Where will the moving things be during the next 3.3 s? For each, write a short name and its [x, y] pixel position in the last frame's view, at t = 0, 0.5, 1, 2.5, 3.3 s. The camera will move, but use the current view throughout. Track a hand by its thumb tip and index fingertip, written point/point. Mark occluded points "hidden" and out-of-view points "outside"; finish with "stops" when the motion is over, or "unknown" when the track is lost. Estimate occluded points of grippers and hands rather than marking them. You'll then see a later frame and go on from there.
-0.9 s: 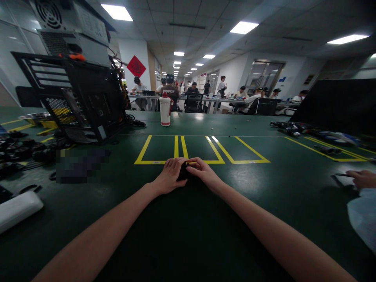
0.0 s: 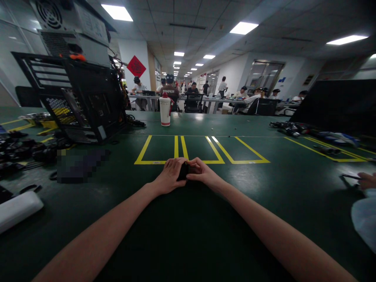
right hand: [189, 177]/[190, 166] [189, 177]/[190, 166] [189, 175]/[191, 165] [190, 169]/[190, 163] [189, 182]/[189, 166]

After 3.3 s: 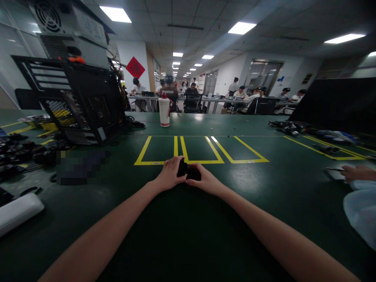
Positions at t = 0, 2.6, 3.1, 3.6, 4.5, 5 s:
small black plastic device: [183, 168] hidden hidden [126, 220] [182, 172] [182, 179]

